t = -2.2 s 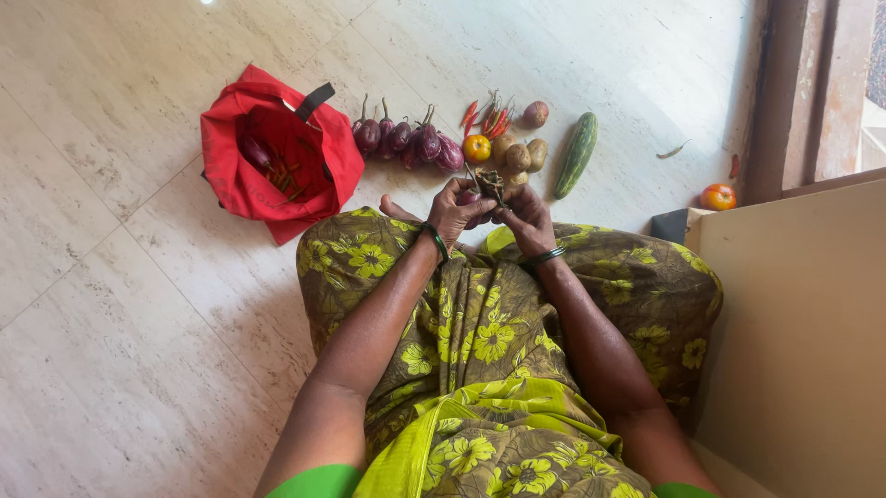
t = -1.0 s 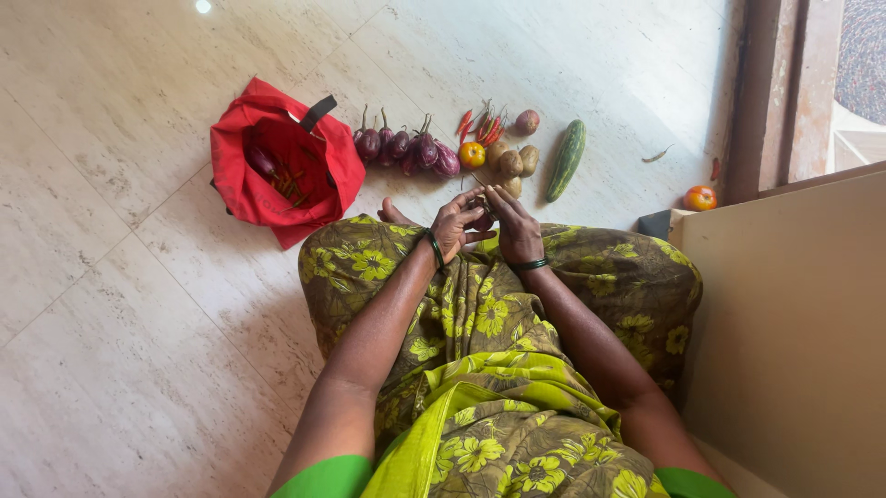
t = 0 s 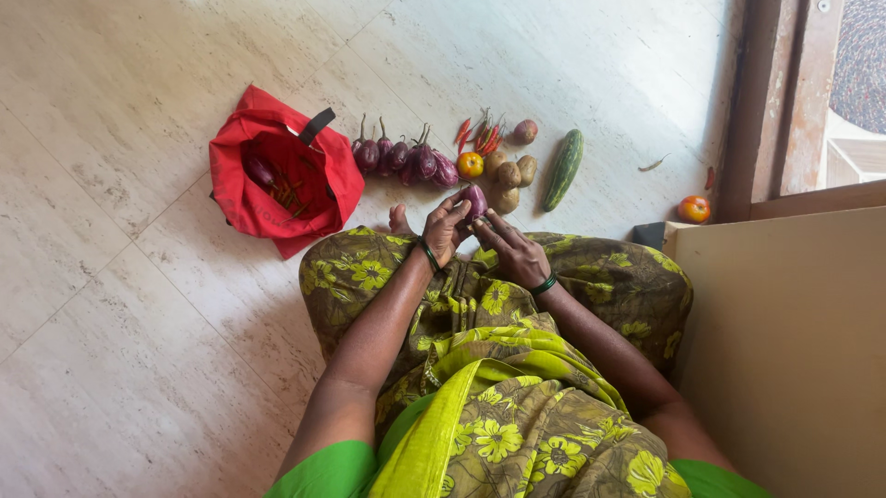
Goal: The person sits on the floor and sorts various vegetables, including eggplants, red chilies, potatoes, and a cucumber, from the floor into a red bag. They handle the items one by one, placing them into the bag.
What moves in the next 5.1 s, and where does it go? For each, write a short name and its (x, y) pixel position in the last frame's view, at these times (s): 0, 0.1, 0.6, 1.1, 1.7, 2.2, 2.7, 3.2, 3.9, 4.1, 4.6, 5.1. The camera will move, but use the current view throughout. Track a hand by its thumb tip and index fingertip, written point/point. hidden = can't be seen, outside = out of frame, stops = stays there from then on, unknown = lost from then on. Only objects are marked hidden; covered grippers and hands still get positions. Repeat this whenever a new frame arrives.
right hand: (479, 264)/(480, 222) (489, 249)/(482, 220) (494, 213)/(481, 193) (513, 189)/(502, 174) (509, 226)/(490, 210) (504, 223)/(490, 204) (509, 205)/(497, 188) (514, 213)/(501, 196) (505, 228)/(487, 213) (513, 201)/(504, 183) (509, 237)/(488, 217) (507, 209)/(493, 192)

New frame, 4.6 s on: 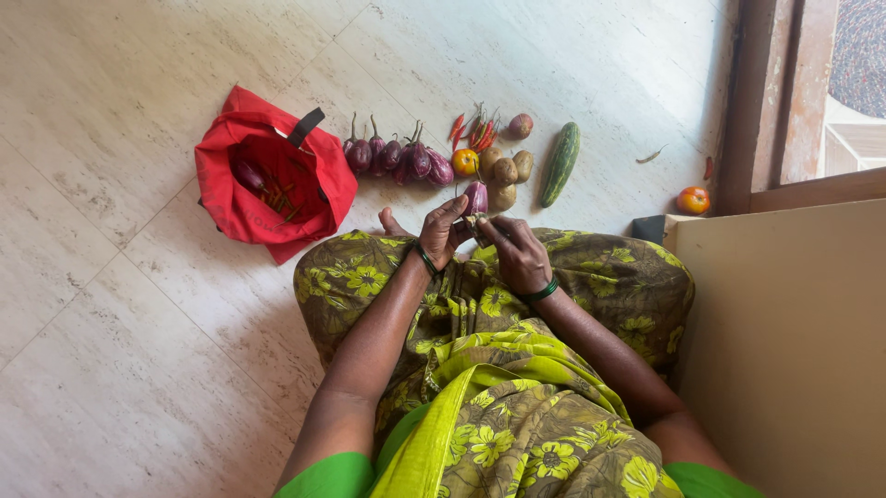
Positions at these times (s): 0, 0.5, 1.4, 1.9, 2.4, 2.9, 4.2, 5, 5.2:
right hand: (505, 239)/(482, 220) (502, 210)/(488, 194) (502, 194)/(489, 179) (507, 226)/(486, 210) (495, 220)/(480, 204) (517, 196)/(504, 181) (501, 191)/(490, 176) (499, 201)/(488, 185) (494, 221)/(477, 208)

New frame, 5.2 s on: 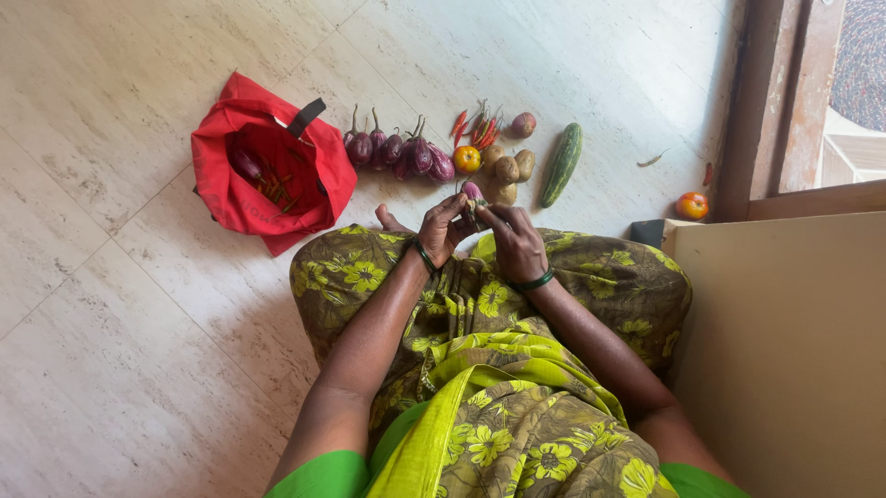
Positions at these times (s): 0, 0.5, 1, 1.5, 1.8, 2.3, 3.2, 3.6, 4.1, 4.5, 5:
small purple eggplant: (471, 196) (474, 199) (474, 198) (477, 213) (475, 200) (479, 199) (379, 128) (372, 141) stops
left hand: (461, 194)/(471, 197) (462, 198)/(475, 195) (459, 195)/(469, 196) (468, 202)/(479, 194) (466, 201)/(477, 190) (463, 198)/(476, 191) (388, 131)/(372, 117) (383, 144)/(363, 129) (378, 148)/(362, 126) (375, 152)/(366, 125) (335, 134)/(336, 121)
right hand: (495, 219)/(480, 206) (502, 197)/(492, 182) (502, 239)/(487, 221) (500, 210)/(487, 194) (498, 242)/(479, 224) (497, 230)/(478, 210) (515, 222)/(518, 212) stops

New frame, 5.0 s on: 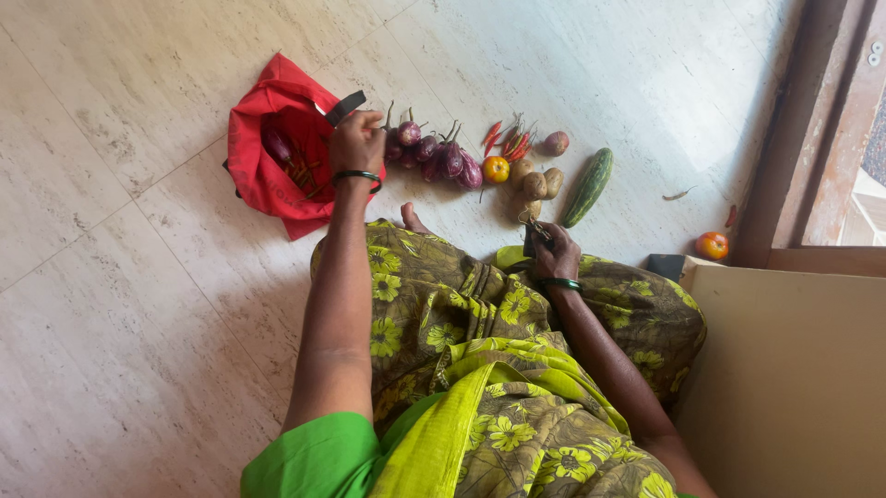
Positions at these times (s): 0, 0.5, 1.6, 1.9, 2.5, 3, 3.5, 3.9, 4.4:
small purple eggplant: (408, 133) (408, 133) (408, 133) (408, 133) (452, 33) (457, 69) (438, 111) (426, 120) (426, 120)
left hand: (375, 124)/(378, 112) (304, 193)/(295, 180) (341, 145)/(325, 139) (426, 97)/(421, 64) (454, 49)/(461, 7) (446, 76)/(447, 55) (446, 115)/(429, 95) (404, 131)/(403, 129) (358, 219)/(336, 200)

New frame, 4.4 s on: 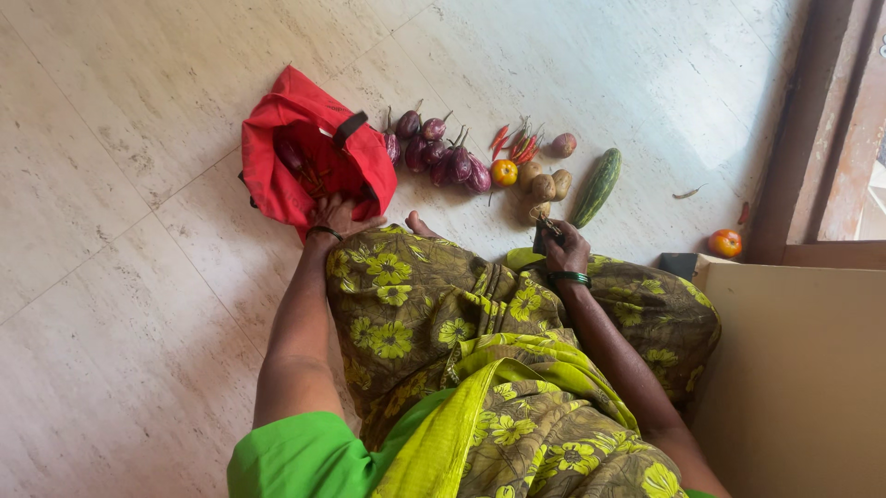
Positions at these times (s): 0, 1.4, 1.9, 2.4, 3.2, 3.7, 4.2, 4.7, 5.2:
orange-red chili: hidden hidden hidden hidden (280, 190) (302, 173) (289, 161) (490, 192) (524, 221)
left hand: (371, 223)/(350, 204) (313, 201)/(307, 183) (278, 170)/(281, 167) (297, 197)/(277, 171) (302, 190)/(299, 185) (291, 169)/(295, 163) (277, 145)/(291, 144) (508, 187)/(509, 179) (518, 212)/(523, 208)

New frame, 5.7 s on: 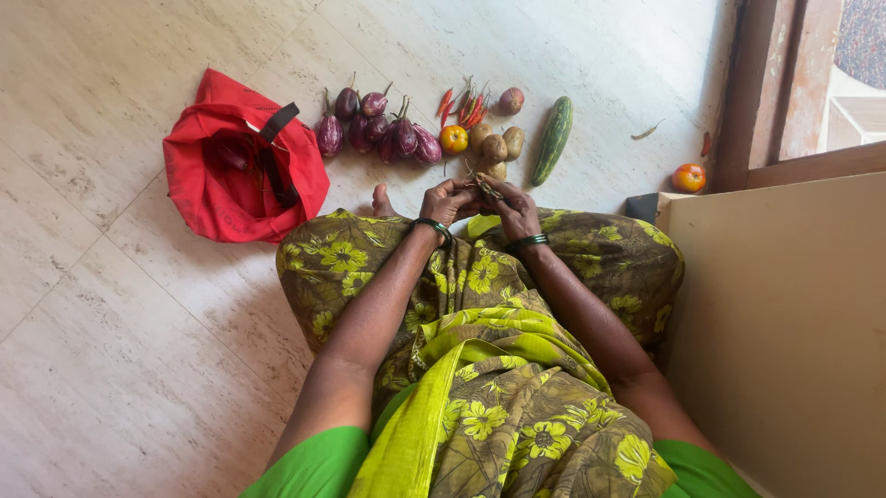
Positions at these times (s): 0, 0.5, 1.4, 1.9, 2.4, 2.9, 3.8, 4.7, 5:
left hand: (473, 191)/(474, 184) (469, 185)/(468, 185) (458, 179)/(455, 184) (471, 197)/(474, 193) (472, 185)/(470, 188) (474, 196)/(473, 199) (465, 192)/(464, 200) (454, 182)/(451, 190) (471, 198)/(469, 200)
right hand: (490, 198)/(485, 178) (487, 200)/(484, 184) (505, 185)/(502, 177) (487, 210)/(482, 194) (485, 200)/(486, 192) (489, 205)/(483, 188) (488, 206)/(486, 193) (497, 202)/(496, 195) (482, 209)/(479, 197)

